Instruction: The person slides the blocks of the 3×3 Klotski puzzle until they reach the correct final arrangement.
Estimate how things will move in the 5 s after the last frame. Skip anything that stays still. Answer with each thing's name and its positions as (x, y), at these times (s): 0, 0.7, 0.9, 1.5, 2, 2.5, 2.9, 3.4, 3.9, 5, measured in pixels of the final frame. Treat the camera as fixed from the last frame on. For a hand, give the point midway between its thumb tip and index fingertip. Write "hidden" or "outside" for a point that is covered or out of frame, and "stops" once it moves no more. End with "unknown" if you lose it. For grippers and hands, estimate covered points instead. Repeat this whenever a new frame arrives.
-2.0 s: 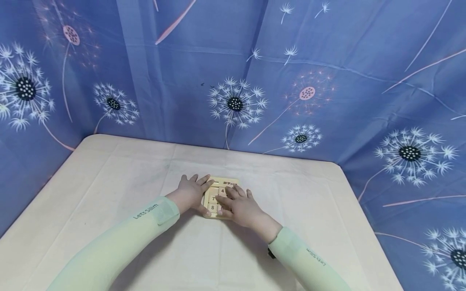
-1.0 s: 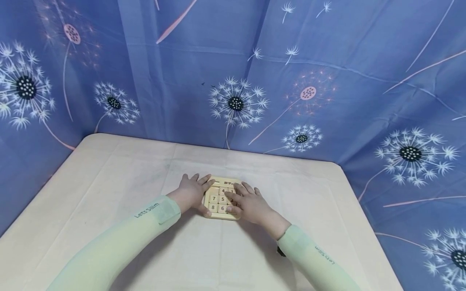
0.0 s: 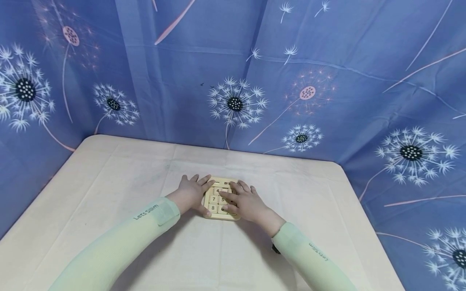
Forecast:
right hand: (223, 200) (220, 199) (219, 199) (224, 198) (239, 199) (239, 201) (238, 201) (236, 200) stops

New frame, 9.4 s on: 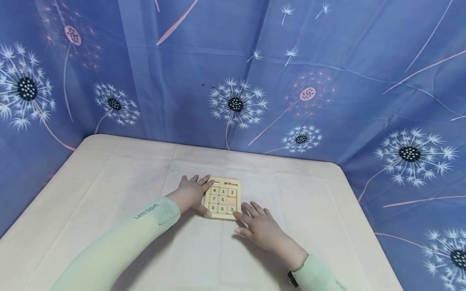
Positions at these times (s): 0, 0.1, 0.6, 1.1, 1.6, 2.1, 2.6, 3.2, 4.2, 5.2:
wooden tile numbered 3: (232, 209) (232, 209) (232, 208) (232, 204) (231, 201) (232, 200) (232, 200) (232, 200) (232, 200) hidden

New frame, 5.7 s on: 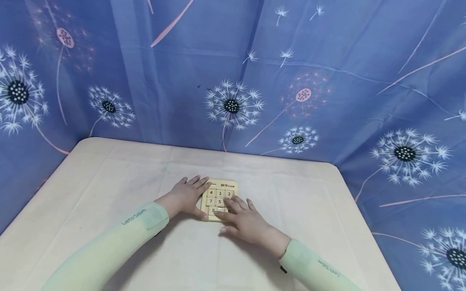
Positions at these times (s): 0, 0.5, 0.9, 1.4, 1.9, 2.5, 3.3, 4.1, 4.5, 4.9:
right hand: (220, 222) (224, 222) (227, 222) (221, 216) (216, 213) (216, 217) unknown

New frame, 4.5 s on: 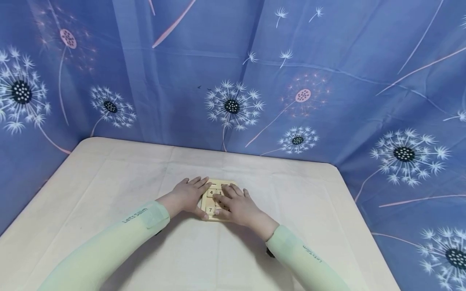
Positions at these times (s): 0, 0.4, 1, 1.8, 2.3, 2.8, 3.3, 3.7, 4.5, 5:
right hand: (216, 204) (216, 205) (216, 212) (217, 215) (225, 209) (226, 204) (223, 203) (219, 202) (217, 203) (230, 200)

